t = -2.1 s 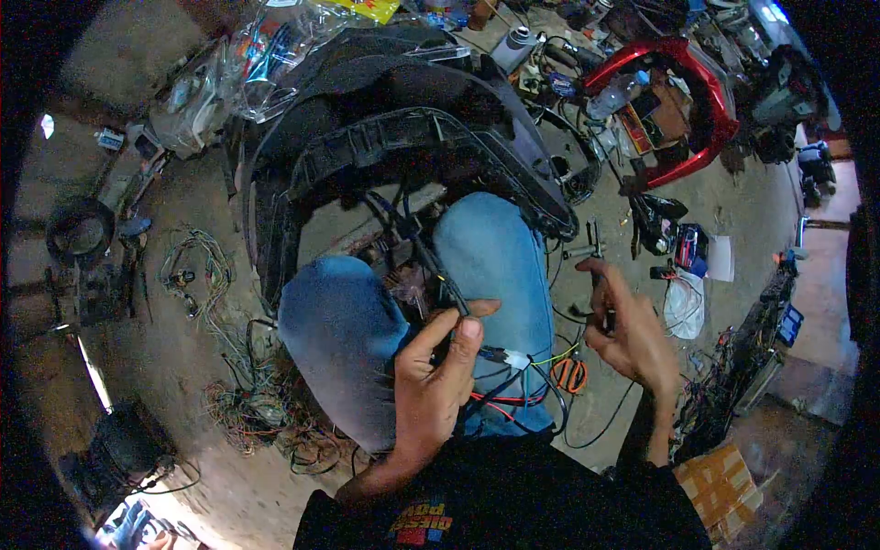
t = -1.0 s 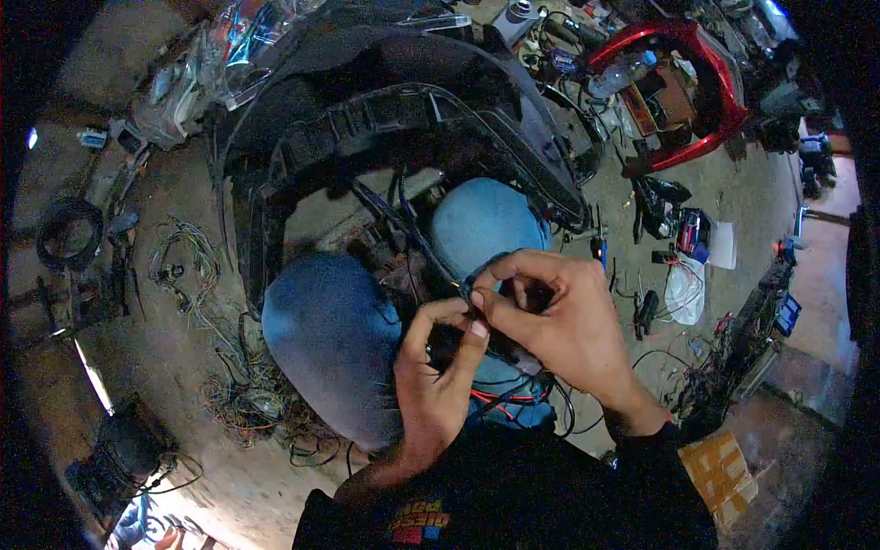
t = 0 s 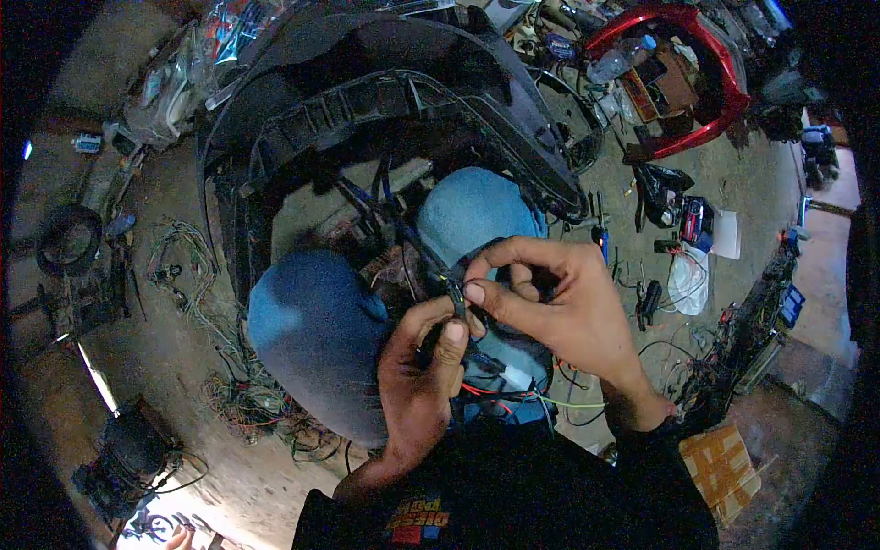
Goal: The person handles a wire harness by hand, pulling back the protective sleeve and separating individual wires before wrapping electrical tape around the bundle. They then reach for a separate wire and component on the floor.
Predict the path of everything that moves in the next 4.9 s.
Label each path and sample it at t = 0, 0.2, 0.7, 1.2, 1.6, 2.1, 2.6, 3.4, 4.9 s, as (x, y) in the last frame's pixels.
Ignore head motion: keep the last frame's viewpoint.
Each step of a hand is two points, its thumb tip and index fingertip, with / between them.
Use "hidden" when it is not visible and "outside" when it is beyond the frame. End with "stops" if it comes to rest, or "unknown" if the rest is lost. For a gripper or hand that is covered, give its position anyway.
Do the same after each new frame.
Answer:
black wire harness with white connector: (457, 294) (455, 294) (455, 290) (456, 280) (447, 283) (447, 283) (454, 272) (461, 269) (446, 274)
left hand: (454, 324)/(462, 305) (451, 325)/(458, 304) (455, 323)/(455, 310) (459, 319)/(450, 292) (456, 320)/(441, 293) (465, 318)/(442, 288) (470, 309)/(456, 284) (461, 284)/(461, 293) (466, 300)/(445, 282)
right hand: (479, 295)/(480, 283) (477, 292)/(479, 284) (480, 303)/(482, 282) (495, 284)/(494, 265) (481, 268)/(485, 240) (477, 247)/(474, 230) (473, 292)/(471, 251) (487, 288)/(491, 244) (459, 258)/(463, 253)

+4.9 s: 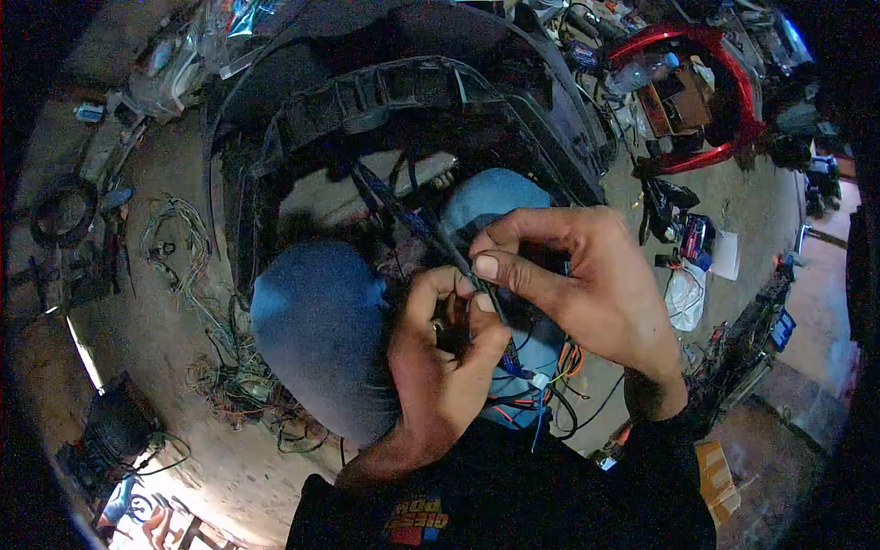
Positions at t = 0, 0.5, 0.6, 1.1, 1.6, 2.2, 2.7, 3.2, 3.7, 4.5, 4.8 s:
black wire harness with white connector: (473, 279) (471, 278) (470, 279) (472, 278) (481, 273) (468, 271) (459, 284) (454, 278) (456, 276) (458, 300) (439, 294)
left hand: (489, 306)/(469, 287) (485, 303)/(468, 291) (478, 304)/(465, 292) (461, 298)/(457, 293) (487, 290)/(474, 297) (465, 290)/(476, 295) (464, 294)/(478, 296) (467, 296)/(478, 297) (469, 299)/(479, 296) (476, 322)/(474, 297) (438, 334)/(451, 318)
right hand: (492, 264)/(493, 258) (489, 262)/(483, 254) (493, 272)/(485, 261) (504, 298)/(487, 267) (518, 289)/(507, 246) (545, 353)/(512, 313) (493, 268)/(492, 258) (476, 265)/(479, 271) (473, 260)/(482, 274) (480, 376)/(500, 324) (452, 404)/(455, 356)

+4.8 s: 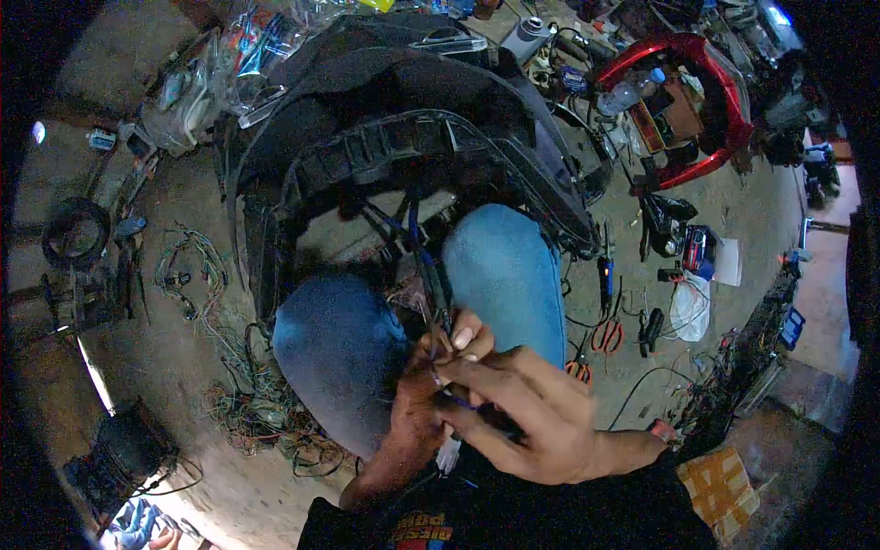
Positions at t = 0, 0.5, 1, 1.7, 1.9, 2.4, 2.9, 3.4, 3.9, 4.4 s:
left hand: (441, 354)/(453, 340) (418, 324)/(429, 357) (411, 331)/(429, 361) (416, 330)/(431, 372) (416, 338)/(429, 382) (420, 338)/(421, 384) (420, 332)/(429, 381) (417, 325)/(431, 373) (396, 327)/(448, 329) (429, 329)/(467, 335)
right hand: (456, 414)/(455, 371) (447, 412)/(428, 371) (447, 418)/(424, 383) (465, 324)/(456, 308) (465, 330)/(456, 314) (453, 331)/(451, 325) (458, 335)/(463, 313) (454, 340)/(463, 325) (458, 343)/(467, 330) (472, 348)/(489, 331)

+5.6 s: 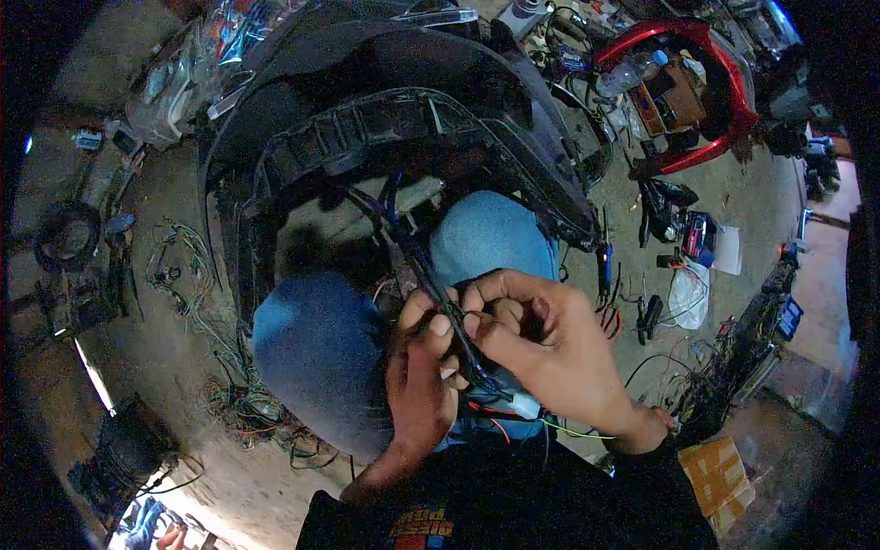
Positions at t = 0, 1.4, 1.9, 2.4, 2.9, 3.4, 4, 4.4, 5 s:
black wire harness with white connector: (452, 313) (457, 300) (460, 296) (460, 294) (459, 303) (455, 300) (456, 304) stops
left hand: (432, 311)/(438, 292) (453, 311)/(444, 318) (452, 305)/(442, 323) (438, 311)/(456, 294) (411, 314)/(454, 302) (424, 309)/(459, 302) (444, 316)/(454, 295) stops
right hand: (475, 332)/(473, 316) (492, 299)/(470, 312) (497, 294)/(488, 313) (498, 296)/(522, 319) (493, 308)/(480, 341) (482, 318)/(480, 310) (474, 337)/(483, 314) (474, 347)/(479, 324) (481, 369)/(487, 356)

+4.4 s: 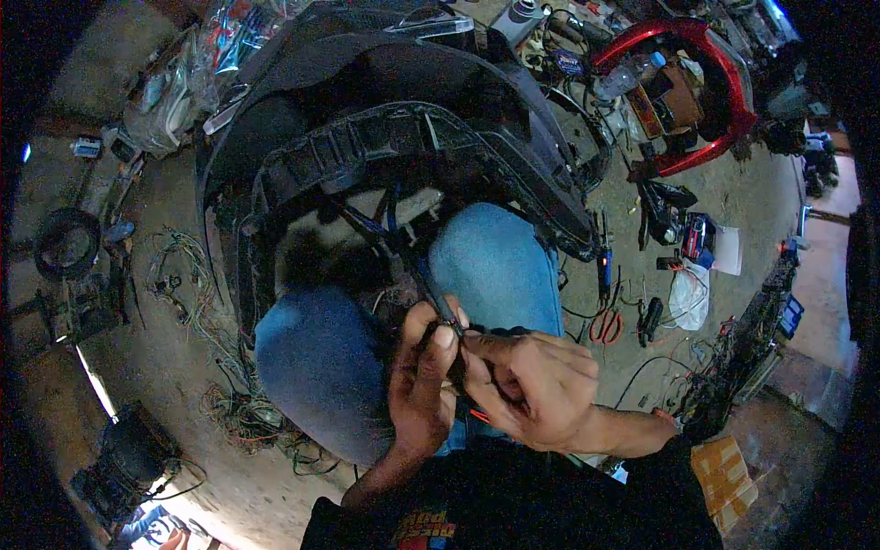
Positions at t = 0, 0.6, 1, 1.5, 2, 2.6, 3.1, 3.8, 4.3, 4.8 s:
black wire harness with white connector: (450, 320) (450, 321) (449, 321) (444, 322) (443, 324) (455, 325) (459, 324) (463, 327) (472, 327) (468, 317)
left hand: (440, 336)/(450, 312) (440, 332)/(448, 311) (447, 331)/(456, 311) (446, 335)/(455, 316) (455, 341)/(453, 316) (447, 324)/(462, 317) (448, 324)/(462, 312) (441, 321)/(452, 310) (446, 324)/(459, 304) (450, 322)/(461, 304)
right hand: (472, 361)/(477, 340) (479, 382)/(485, 369) (485, 392)/(480, 380) (484, 401)/(485, 390) (480, 404)/(484, 395) (488, 366)/(485, 347) (487, 351)/(489, 326) (492, 389)/(500, 345) (539, 387)/(539, 349) (552, 357)/(536, 334)

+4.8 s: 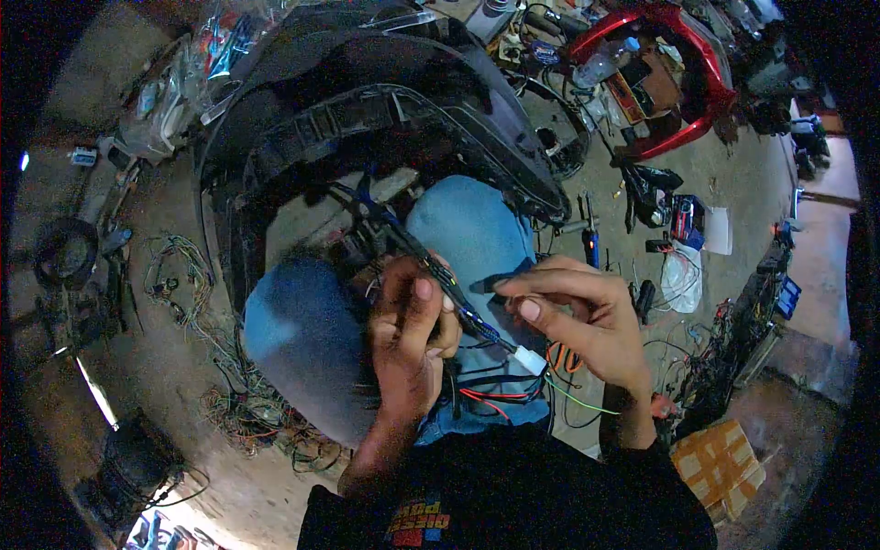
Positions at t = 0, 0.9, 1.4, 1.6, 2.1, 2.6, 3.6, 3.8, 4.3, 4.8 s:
black wire harness with white connector: (440, 275) (444, 275) (452, 281) (445, 280) (448, 288) stops
left hand: (422, 278)/(434, 265) (430, 286)/(435, 268) (429, 285)/(430, 269) (423, 281)/(431, 265) (415, 285)/(429, 261) (410, 282)/(424, 255) (364, 288)/(425, 267) (369, 286)/(413, 264) (368, 291)/(421, 267) (366, 281)/(417, 260)
right hand: (524, 311)/(507, 289) (479, 291)/(463, 263) (486, 290)/(470, 262) (516, 282)/(494, 256) (593, 373)/(586, 343) (620, 390)/(611, 369) (631, 311)/(618, 303) (632, 305)/(615, 305) (628, 302)/(613, 307) (624, 303)/(605, 304)

